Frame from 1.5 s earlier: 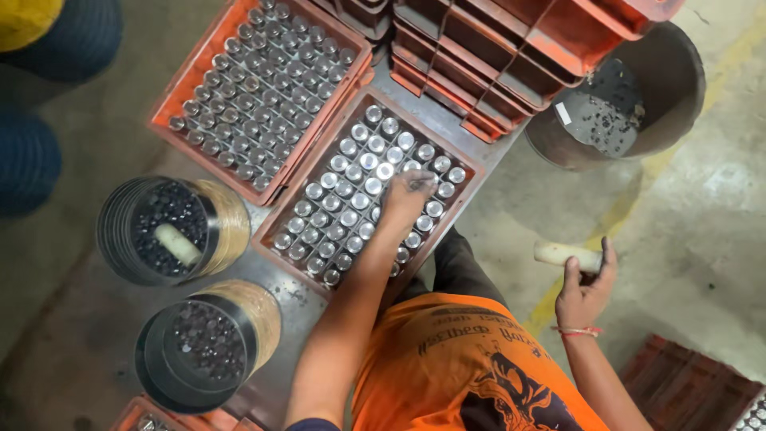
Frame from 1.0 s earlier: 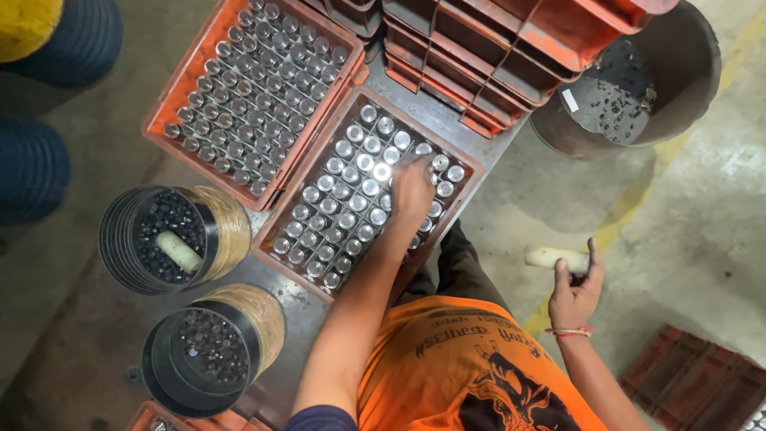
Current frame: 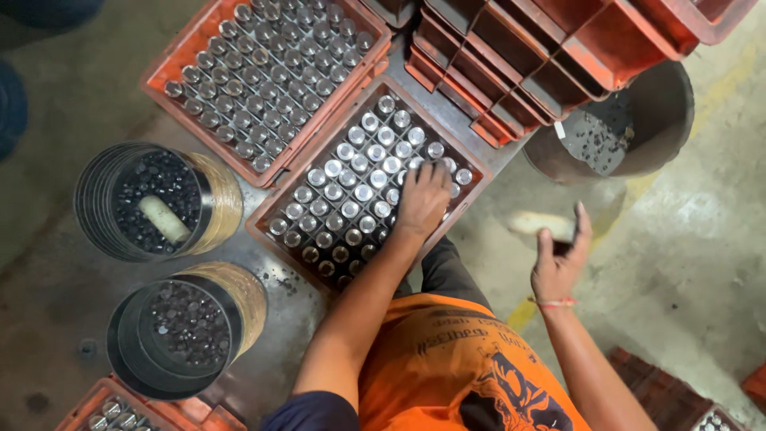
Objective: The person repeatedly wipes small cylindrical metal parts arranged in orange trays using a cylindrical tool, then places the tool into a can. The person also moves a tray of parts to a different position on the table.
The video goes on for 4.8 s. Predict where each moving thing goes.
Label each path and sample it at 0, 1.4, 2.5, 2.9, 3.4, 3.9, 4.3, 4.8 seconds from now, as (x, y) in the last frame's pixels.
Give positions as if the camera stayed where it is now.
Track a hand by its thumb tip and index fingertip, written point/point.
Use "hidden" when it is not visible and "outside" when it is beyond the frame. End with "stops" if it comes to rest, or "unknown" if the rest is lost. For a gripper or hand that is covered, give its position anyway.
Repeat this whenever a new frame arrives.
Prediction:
cream cylindrical tool: (541, 225) (407, 164) (357, 116) (360, 111) (425, 180) (482, 216) (524, 234) (523, 226)
left hand: (443, 187)/(446, 166) (174, 376)/(151, 371) (196, 359)/(170, 347) (196, 352)/(197, 340) (198, 349)/(201, 348) (165, 368)/(158, 370) (188, 354)/(177, 368) (173, 358)/(171, 358)
right hand: (543, 229)/(578, 206) (400, 176)/(408, 139) (349, 134)/(363, 94) (352, 112)/(350, 79) (422, 184)/(442, 147) (485, 221)/(506, 188) (528, 239)/(556, 209) (525, 231)/(551, 201)

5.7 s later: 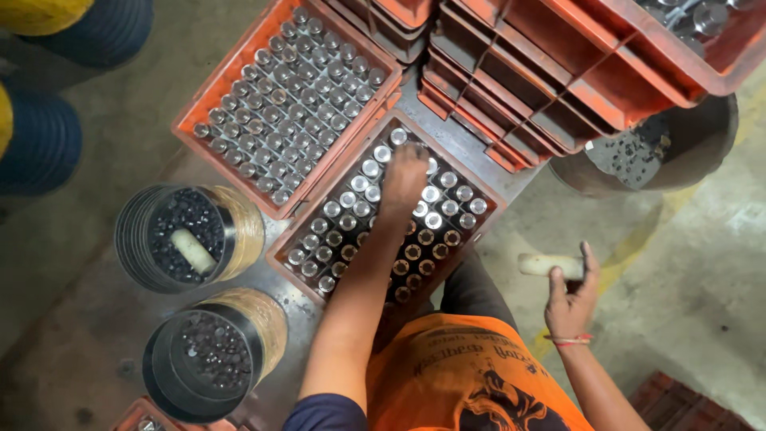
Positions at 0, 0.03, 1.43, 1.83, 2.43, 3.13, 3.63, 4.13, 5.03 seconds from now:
cream cylindrical tool: (551, 266) (545, 261) (334, 310) (205, 349) (74, 354) stops
faded orange tray of metal parts: (383, 221) (383, 221) (383, 221) (383, 221) (394, 224) (416, 185) (395, 197) stops
bright orange tray of metal parts: (156, 421) (156, 421) (156, 421) (156, 421) (156, 421) (156, 421) (156, 421) (156, 421) outside
smaller can of dark pieces: (211, 353) (211, 353) (211, 353) (211, 353) (211, 353) (211, 353) (203, 334) (72, 327) (81, 350)
left hand: (414, 163)/(418, 146) (415, 165)/(418, 147) (305, 370)/(289, 351) (198, 401)/(156, 415) (324, 298)/(330, 296) (332, 264)/(333, 259) (237, 369)/(186, 391) (45, 420)/outside outside
right hand: (554, 268)/(585, 244) (548, 264)/(578, 240) (276, 373)/(253, 340) (381, 312)/(374, 286) (441, 168)/(449, 150) (459, 142)/(474, 135) (389, 219)/(383, 174) outside/(225, 400) outside

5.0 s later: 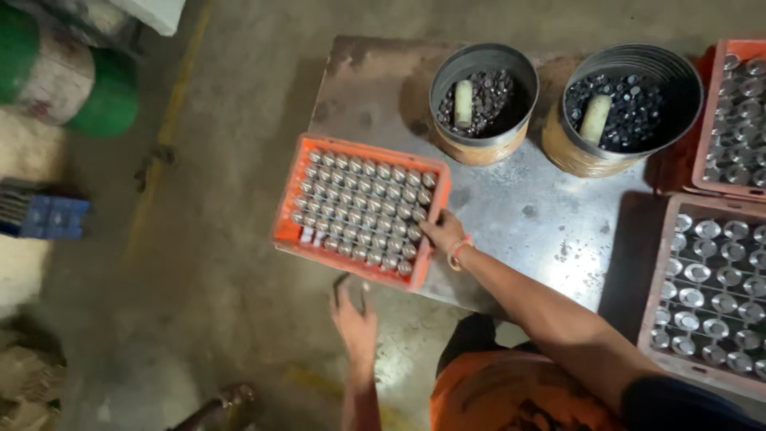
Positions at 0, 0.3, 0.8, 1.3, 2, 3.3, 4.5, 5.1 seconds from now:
bright orange tray of metal parts: (361, 211) (411, 246) (445, 255) (615, 309) outside outside stops
left hand: (365, 289)/(351, 278) (332, 216)/(320, 216) (407, 216)/(402, 224) (521, 234)/(515, 238) outside outside outside outside
right hand: (417, 219)/(424, 212) (479, 244)/(478, 258) (536, 224)/(548, 236) outside outside outside outside outside

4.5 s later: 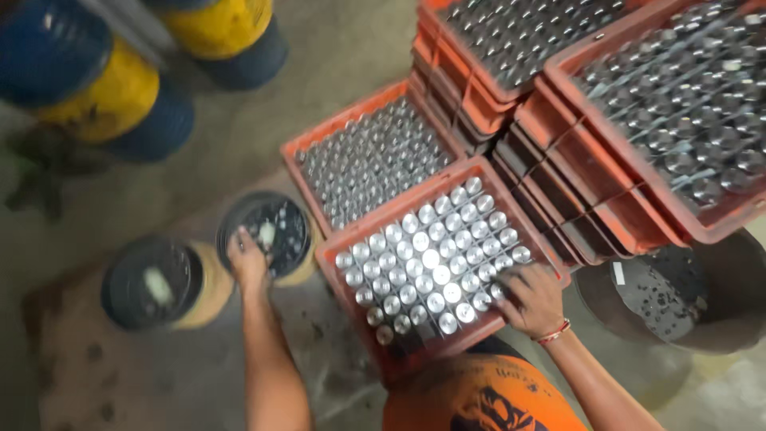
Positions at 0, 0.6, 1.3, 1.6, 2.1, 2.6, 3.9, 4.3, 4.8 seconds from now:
handful of small black pieces: hidden (438, 334) (376, 398) (350, 412) (342, 380) (341, 358) (346, 371) (348, 368) (359, 370)
left hand: (245, 227)/(259, 231) (427, 310)/(441, 312) (386, 396)/(385, 393) (359, 416)/(359, 412) (351, 371)/(357, 371) (330, 341)/(341, 339) (336, 347)/(351, 350) (342, 345)/(356, 353) (356, 346)/(367, 370)
right hand: (495, 298)/(499, 277) (439, 309)/(423, 306) (335, 266)/(334, 261) (328, 266)/(321, 257) (322, 268)/(328, 265) (334, 358)/(325, 344) (336, 356)/(334, 342) (346, 321)/(346, 312) (366, 246)/(364, 247)

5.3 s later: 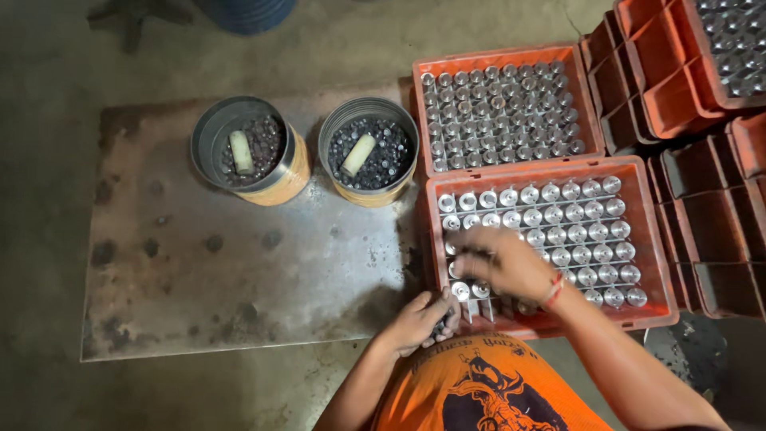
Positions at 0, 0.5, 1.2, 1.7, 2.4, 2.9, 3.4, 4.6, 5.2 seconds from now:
handful of small black pieces: (442, 321) (437, 321) (441, 322) (433, 324) (482, 349) (487, 345) (496, 323) (488, 311) (505, 328)
left hand: (452, 295)/(451, 321) (451, 299)/(448, 324) (452, 315)/(452, 315) (447, 309)/(450, 325) (484, 332)/(486, 347) (494, 321)/(492, 349) (512, 311)/(502, 333) (500, 306)/(503, 313) (512, 328)/(516, 333)
right hand: (461, 267)/(455, 245) (451, 284)/(448, 276) (455, 225)/(452, 225) (460, 255)/(455, 243) (484, 229)/(481, 221) (493, 243)/(491, 235) (525, 300)/(517, 293) (518, 309)/(506, 293) (557, 201)/(539, 193)

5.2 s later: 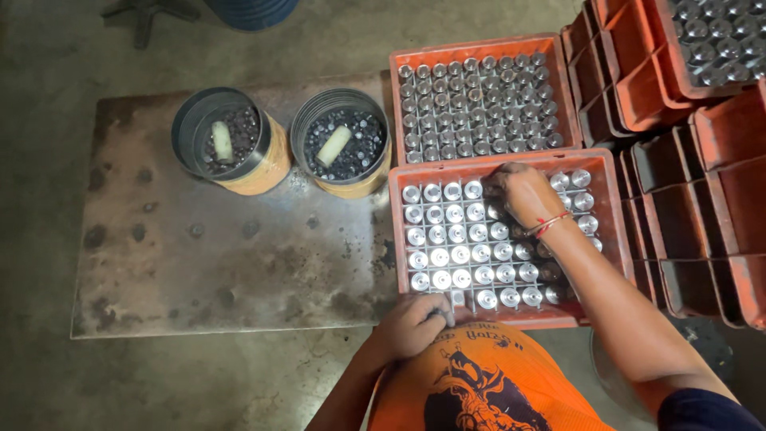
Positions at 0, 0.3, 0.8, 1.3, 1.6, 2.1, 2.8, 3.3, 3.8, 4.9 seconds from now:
handful of small black pieces: (436, 316) (438, 314) (437, 307) (427, 306) (423, 303) (415, 302) (419, 327) (388, 319) (389, 308) (386, 298)
left hand: (442, 316)/(446, 321) (449, 317)/(457, 316) (453, 304)/(452, 309) (445, 301)/(444, 309) (435, 296)/(440, 301) (417, 285)/(416, 286) (422, 327)/(429, 328) (398, 310)/(398, 307) (397, 301)/(396, 297) (396, 291)/(403, 294)
right hand: (505, 190)/(488, 181) (491, 182)/(493, 175) (442, 296)/(451, 299) (445, 211)/(454, 204) (466, 221)/(453, 211) (422, 279)/(424, 274) (419, 241)/(414, 236) (401, 314)/(396, 297) (396, 309)/(392, 302) (382, 295)/(379, 275)

